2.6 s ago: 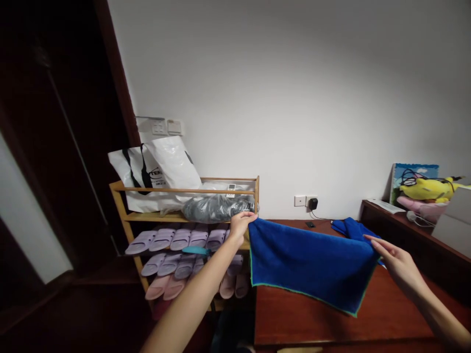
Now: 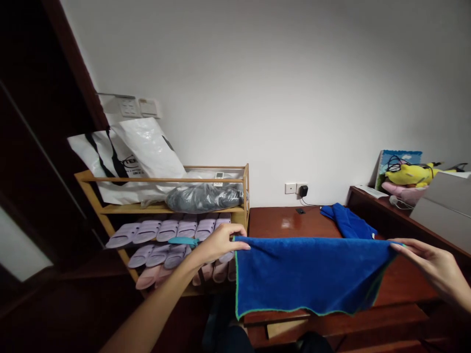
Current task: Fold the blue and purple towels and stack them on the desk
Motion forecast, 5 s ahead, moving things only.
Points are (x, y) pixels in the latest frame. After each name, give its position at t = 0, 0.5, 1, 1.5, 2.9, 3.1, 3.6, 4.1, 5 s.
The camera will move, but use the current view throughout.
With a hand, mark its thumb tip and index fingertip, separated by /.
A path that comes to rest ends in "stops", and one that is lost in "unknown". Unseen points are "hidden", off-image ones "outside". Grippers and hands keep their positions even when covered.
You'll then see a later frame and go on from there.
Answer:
blue towel with green trim: (311, 275) (308, 284) (307, 282) (297, 272) (296, 269) (297, 272) (296, 272) (298, 270) (303, 276)
right hand: (395, 249)/(389, 244) (382, 242)/(377, 237) unknown

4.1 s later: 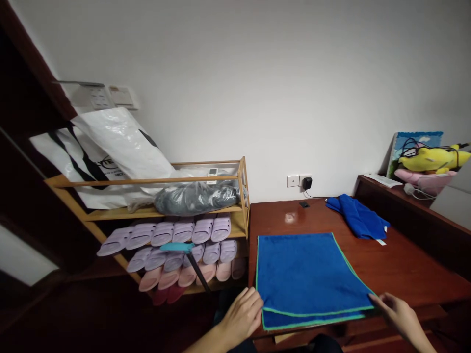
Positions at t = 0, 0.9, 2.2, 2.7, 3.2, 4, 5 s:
left hand: (256, 310)/(261, 314) (281, 342)/(283, 341) unknown
right hand: (371, 297)/(382, 313) (375, 300)/(380, 309) (377, 301)/(379, 306) (332, 267)/(330, 253) (333, 255)/(331, 244) (324, 262)/(327, 247) (339, 281)/(335, 263)

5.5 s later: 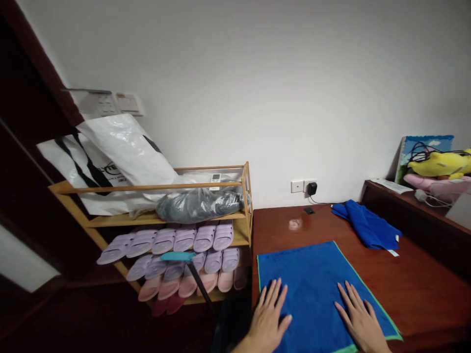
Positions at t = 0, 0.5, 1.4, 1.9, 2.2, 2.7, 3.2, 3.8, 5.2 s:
blue towel with green trim: (312, 292) (308, 272) (292, 239) (287, 225) stops
royal blue towel with white tag: (373, 227) (373, 227) (373, 227) (373, 227) (373, 227) (373, 227) (372, 225) (365, 272) (315, 305)
left hand: (289, 324)/(289, 291) (305, 316)/(302, 283) (286, 271)/(284, 253) (277, 249)/(277, 237) (282, 258)/(281, 243) (278, 256)/(278, 244) (276, 255)/(276, 246) (282, 265)/(286, 257) unknown
right hand: (337, 311)/(338, 287) (322, 307)/(321, 282) (319, 261)/(321, 250) (308, 243)/(311, 234) (318, 248)/(319, 239) (364, 248)/(367, 247) (358, 239)/(363, 241) (351, 279)/(356, 267) (321, 306)/(316, 286)

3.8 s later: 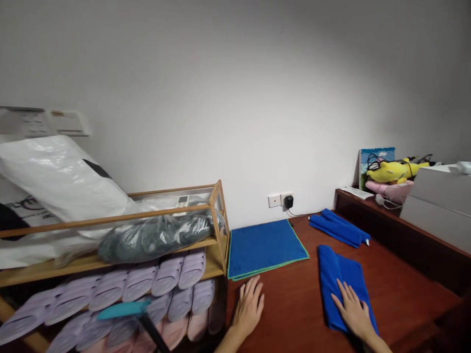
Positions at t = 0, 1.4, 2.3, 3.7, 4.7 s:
royal blue towel with white tag: (344, 286) (297, 340) (298, 344) (327, 341) (323, 333)
right hand: (332, 297)/(336, 282) (303, 340)/(297, 316) (301, 340)/(293, 317) (404, 310)/(395, 296) (385, 284)/(387, 277)

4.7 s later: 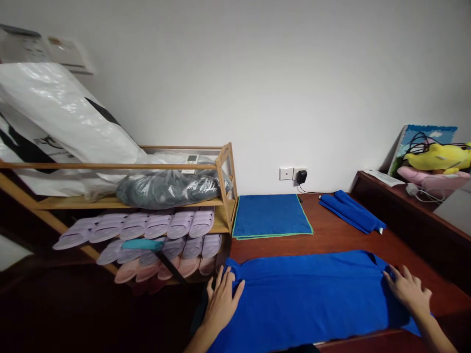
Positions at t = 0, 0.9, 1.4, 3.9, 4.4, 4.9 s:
royal blue towel with white tag: (313, 297) (300, 283) (300, 272) (312, 287) (316, 287) (300, 301)
left hand: (240, 283)/(237, 275) (225, 254)/(235, 249) (234, 239)/(238, 232) (262, 276)/(267, 263) (300, 246)/(297, 240) (284, 218)/(279, 225)
right hand: (388, 271)/(391, 265) (368, 242)/(369, 244) (359, 231)/(360, 229) unknown

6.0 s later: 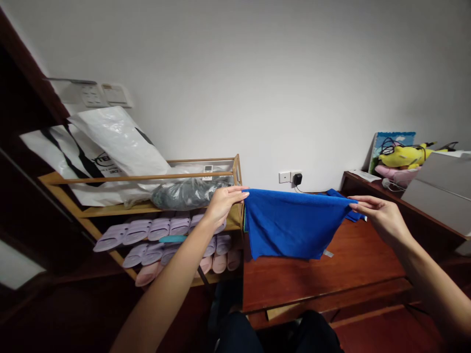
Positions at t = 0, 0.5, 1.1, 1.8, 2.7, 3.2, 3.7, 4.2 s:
blue towel with green trim: (278, 200) (278, 200) (278, 200) (278, 200) (272, 219) (244, 254) stops
royal blue towel with white tag: (293, 224) (293, 227) (290, 251) (280, 253) (285, 269) (288, 271) (287, 250) (281, 239)
left hand: (251, 194)/(250, 189) (251, 197)/(250, 195) (232, 219)/(228, 222) (249, 221)/(249, 224) (251, 245)/(253, 237) (247, 250)/(247, 253) (250, 213)/(247, 216) (253, 202)/(249, 206)
right hand: (350, 204)/(349, 198) (350, 203)/(349, 200) (363, 208)/(362, 209) (300, 214)/(303, 218) (305, 239)/(305, 234) (329, 240)/(331, 242) (322, 201)/(324, 205) (303, 196)/(306, 199)

